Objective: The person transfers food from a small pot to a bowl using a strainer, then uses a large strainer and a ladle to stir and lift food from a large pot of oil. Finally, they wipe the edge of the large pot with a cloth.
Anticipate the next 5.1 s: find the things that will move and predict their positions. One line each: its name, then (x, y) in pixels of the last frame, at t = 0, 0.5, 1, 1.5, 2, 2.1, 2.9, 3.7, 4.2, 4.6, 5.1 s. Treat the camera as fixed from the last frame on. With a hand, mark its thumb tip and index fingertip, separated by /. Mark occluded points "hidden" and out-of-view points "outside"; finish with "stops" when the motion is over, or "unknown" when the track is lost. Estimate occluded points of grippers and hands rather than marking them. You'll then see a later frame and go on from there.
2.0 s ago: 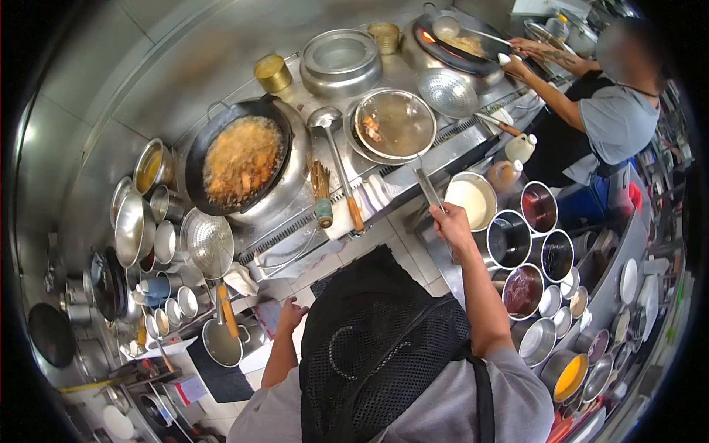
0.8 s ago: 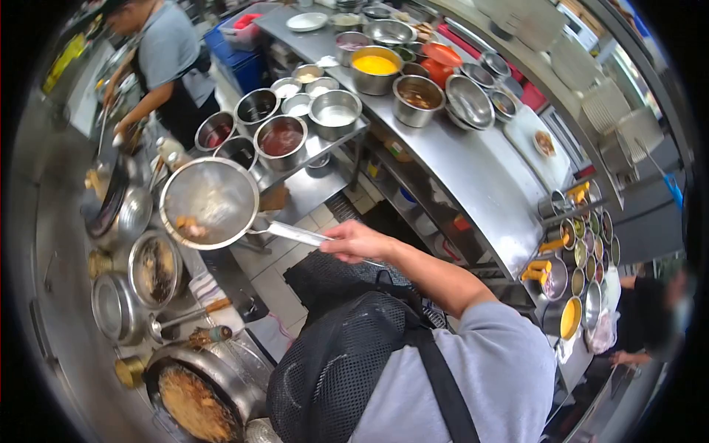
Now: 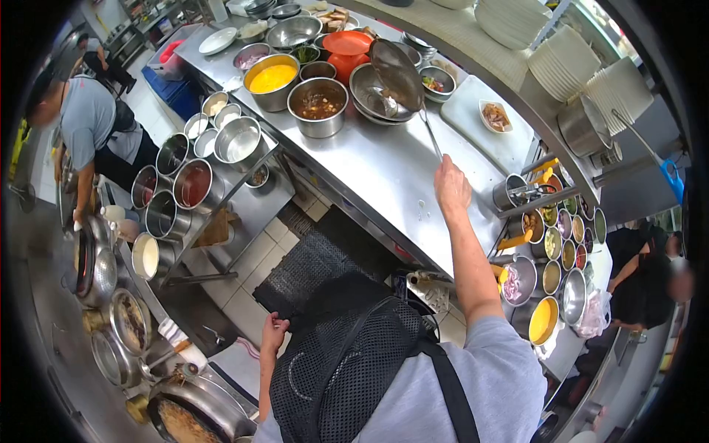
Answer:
fine mesh strainer with metal handle: (398, 75) (415, 76) (170, 201) (106, 336) (122, 337) (112, 331) (120, 331) (112, 319) (95, 335) (99, 344) (99, 344)
wire spider skimmer with wooden handle: outside outside outside outside outside outside outside outside (117, 341) (117, 350) (124, 351)
bunch of pale fried food pieces: hidden hidden hidden hidden hidden hidden (125, 344) (116, 334) (106, 344) (108, 358) (114, 355)
left hand: (287, 319)/(276, 311) (291, 315)/(280, 307) (275, 345)/(264, 343) (231, 366)/(222, 365) outside (290, 440)/outside (291, 431)/(296, 431) (194, 425)/(200, 436) (135, 340)/(135, 342) (134, 346)/(135, 348) (141, 345)/(143, 347)
right hand: (442, 166)/(444, 161) (426, 162)/(423, 166) (282, 245)/(278, 242) (125, 286)/(123, 284) (105, 282)/(106, 282) (103, 275)/(102, 277) (126, 286)/(129, 283) (129, 282)/(134, 281) (111, 285)/(109, 282) (114, 283)/(109, 283) (115, 291)/(112, 288)

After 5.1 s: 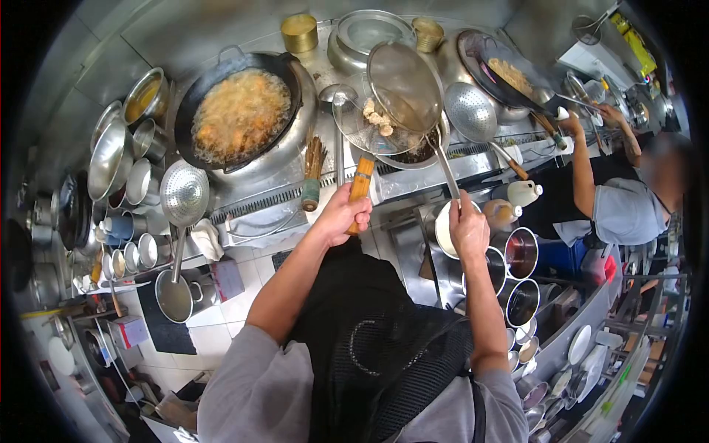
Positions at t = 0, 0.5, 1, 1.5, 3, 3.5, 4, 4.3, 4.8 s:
fine mesh strainer with metal handle: (405, 89) (404, 78) (404, 104) (433, 107) (407, 129) (421, 115) (403, 121) (425, 105) (419, 95)
wire spider skimmer with wooden handle: (374, 115) (372, 110) (376, 117) (384, 108) (345, 83) (354, 81) (323, 79) (306, 92) (276, 94)
bunch of pale fried food pieces: (378, 116) (376, 108) (378, 122) (383, 114) (382, 128) (402, 137) hidden hidden hidden
left hand: (370, 198)/(366, 188) (372, 200)/(368, 186) (366, 201)/(360, 182) (355, 188)/(350, 167) (324, 188)/(313, 162) (335, 186)/(322, 162) (320, 192)/(308, 171) (312, 203)/(298, 181) (287, 219)/(271, 197)
right hand: (456, 200)/(462, 190) (452, 201)/(459, 190) (446, 207)/(452, 199) (453, 208)/(458, 203) (458, 198)/(459, 202) (475, 199)/(479, 189) (456, 206)/(460, 195) (467, 204)/(470, 193) (460, 197)/(467, 191)

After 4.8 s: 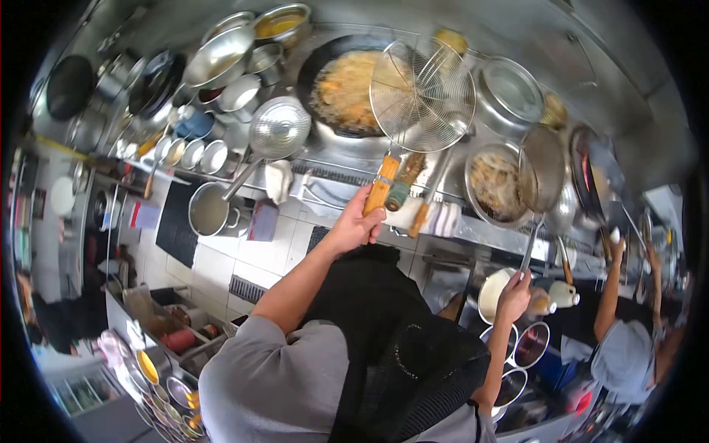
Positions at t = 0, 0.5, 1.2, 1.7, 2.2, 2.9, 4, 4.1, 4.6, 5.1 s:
fine mesh strainer with metal handle: (539, 169) (286, 116) (276, 132) stops
wire spider skimmer with wooden handle: (422, 95) (197, 66) (233, 88) (306, 67) (380, 71) (412, 101) (395, 82) (386, 78) (370, 63) (366, 55)
steel ladle with wooden handle: (435, 183) (435, 183) (435, 183) (449, 158) (461, 176) (501, 238) (518, 219) (514, 206) (412, 106) (484, 152)
left hand: (383, 208)/(377, 181) (219, 202)/(211, 181) (225, 204)/(225, 189) (274, 192)/(275, 173) (328, 195)/(327, 175) (363, 211)/(363, 190) (368, 170)/(367, 154) (364, 162)/(364, 148) (356, 133)/(356, 126) (346, 125)/(343, 119)
right hand: (519, 270)/(526, 268) (335, 197)/(338, 197) (327, 185)/(336, 180) (436, 188)/(456, 172) (451, 198)/(465, 191) (497, 257)/(504, 251) (531, 242)/(524, 254) (532, 228)/(525, 237) (419, 121)/(420, 122) (469, 197)/(488, 182)

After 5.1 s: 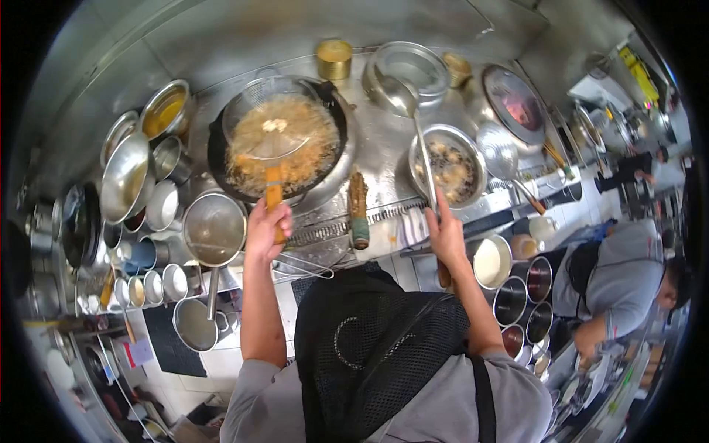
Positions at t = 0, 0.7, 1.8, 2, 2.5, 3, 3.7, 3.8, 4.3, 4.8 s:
wire spider skimmer with wooden handle: (269, 122) (282, 142) (287, 131) (275, 126) (262, 125) (275, 134) (283, 137) (282, 136) (281, 131) (267, 122)
steel ladle with wooden handle: (423, 161) (468, 210) (359, 154) (321, 147) (422, 155) (465, 214) (479, 220) (479, 215) (397, 160) (323, 136)
bunch of pale fried food pieces: (274, 125) (292, 148) (279, 142) (263, 133) (259, 128) (281, 140) (288, 140) (286, 139) (275, 136) (259, 128)
left hand: (285, 205)/(279, 199) (308, 224)/(303, 220) (306, 211)/(300, 202) (292, 203)/(287, 198) (281, 198)/(277, 196) (299, 215)/(296, 214) (311, 219)/(304, 214) (311, 219)/(303, 213) (310, 210)/(305, 204) (289, 196)/(284, 191)
right hand: (430, 211)/(440, 186) (475, 222)/(475, 230) (387, 165)/(382, 161) (335, 169)/(338, 153) (429, 202)/(437, 183) (466, 221)/(464, 225) (490, 225)/(489, 230) (493, 224)/(491, 226) (434, 174)/(430, 172) (347, 171)/(347, 143)

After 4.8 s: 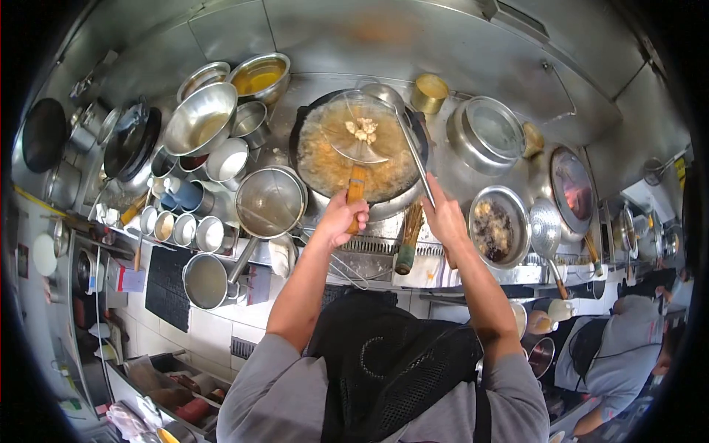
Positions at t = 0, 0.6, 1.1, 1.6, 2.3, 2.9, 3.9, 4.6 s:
fine mesh strainer with metal handle: (270, 203) (270, 203) (270, 203) (270, 203) (270, 203) (271, 202) (450, 134) (431, 119)
wire spider skimmer with wooden handle: (363, 127) (436, 161) (503, 202) (499, 226) (500, 226) (500, 226) (502, 226) (314, 118)
steel ladle with wooden handle: (417, 161) (524, 265) (514, 288) (537, 281) (444, 241) stops
bunch of pale fried food pieces: (362, 130) (451, 168) (515, 223) hidden hidden hidden hidden hidden
left hand: (367, 201)/(363, 194) (417, 245)/(414, 239) (458, 266)/(469, 244) (475, 290)/(473, 276) (315, 271)/(314, 274) (342, 241)/(318, 239) (496, 306)/(497, 304) (300, 205)/(292, 192)
right hand: (425, 199)/(433, 175) (513, 302)/(517, 286) (503, 306)/(516, 294) (514, 319)/(528, 305) (441, 271)/(449, 249) (406, 284)/(411, 268) (482, 288)/(479, 266) (463, 211)/(471, 199)

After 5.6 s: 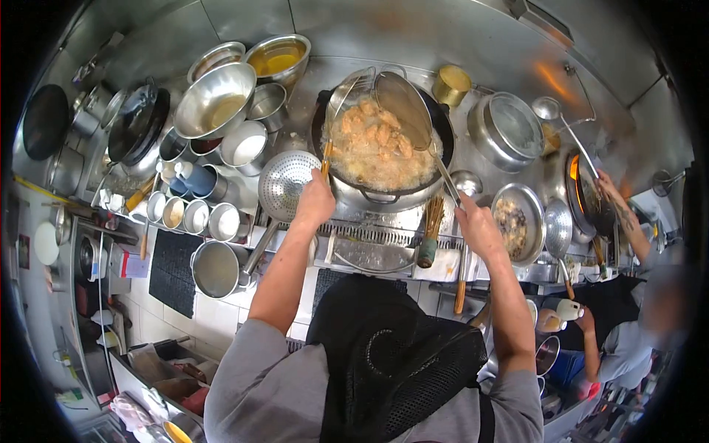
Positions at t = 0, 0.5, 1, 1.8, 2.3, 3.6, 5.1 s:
fine mesh strainer with metal handle: (403, 111) (402, 122) (398, 168) (453, 113) (426, 126) (417, 110) (416, 123)
wire spider skimmer with wooden handle: (351, 105) (349, 105) (351, 100) (345, 102) (350, 106) (329, 114) (356, 114)
left hand: (326, 184)/(318, 176) (325, 185)/(318, 178) (317, 180)/(310, 171) (322, 187)/(315, 179) (344, 186)/(338, 181) (322, 199)/(312, 190) (335, 187)/(332, 181)
right hand: (459, 208)/(462, 190) (466, 234)/(468, 214) (481, 266)/(478, 244) (472, 210)/(477, 200) (439, 199)/(435, 198) (457, 227)/(456, 211) (443, 193)/(438, 192)

